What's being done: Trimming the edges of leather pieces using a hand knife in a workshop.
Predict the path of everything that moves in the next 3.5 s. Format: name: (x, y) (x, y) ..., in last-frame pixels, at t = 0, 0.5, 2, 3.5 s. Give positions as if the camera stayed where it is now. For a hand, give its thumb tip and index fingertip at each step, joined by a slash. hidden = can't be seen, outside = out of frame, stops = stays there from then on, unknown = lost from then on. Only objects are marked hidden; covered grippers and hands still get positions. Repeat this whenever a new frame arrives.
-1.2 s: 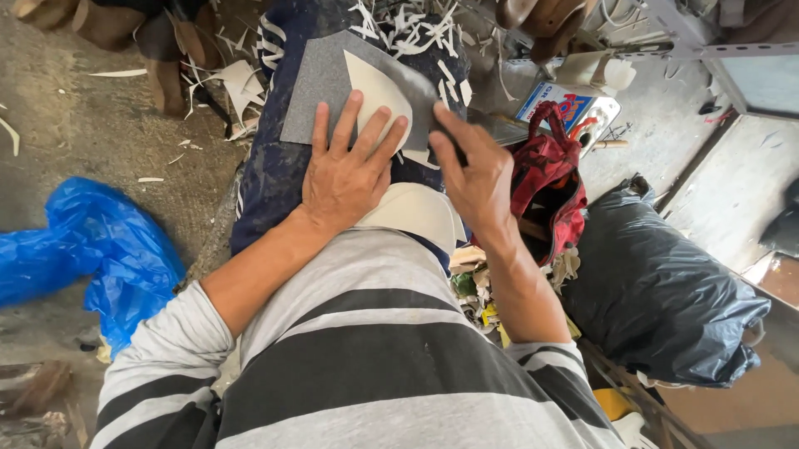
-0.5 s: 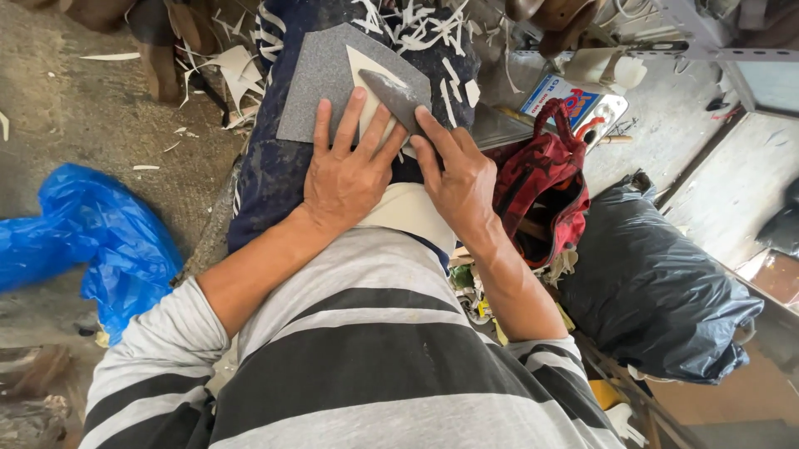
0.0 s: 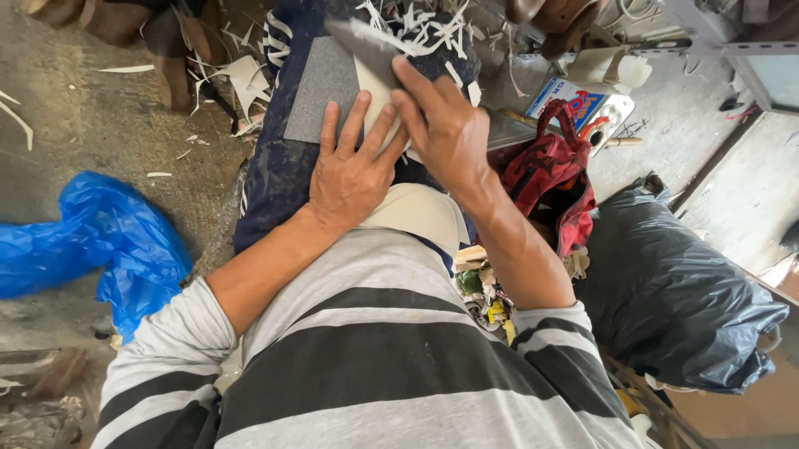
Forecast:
metal hand knife: (385, 60) (541, 99) (404, 114) (391, 98)
cream triangular leather piece: (378, 102) (373, 107) (346, 76) (380, 97)
gray stone cutting slab: (353, 92) (369, 102) (359, 92) (352, 87)
left hand: (394, 146)/(408, 127) (343, 118)/(354, 116) (384, 135)/(393, 114) (392, 148)/(405, 131)
right hand: (402, 100)/(408, 66) (535, 140)/(544, 116) (423, 143)/(427, 116) (406, 127)/(411, 98)

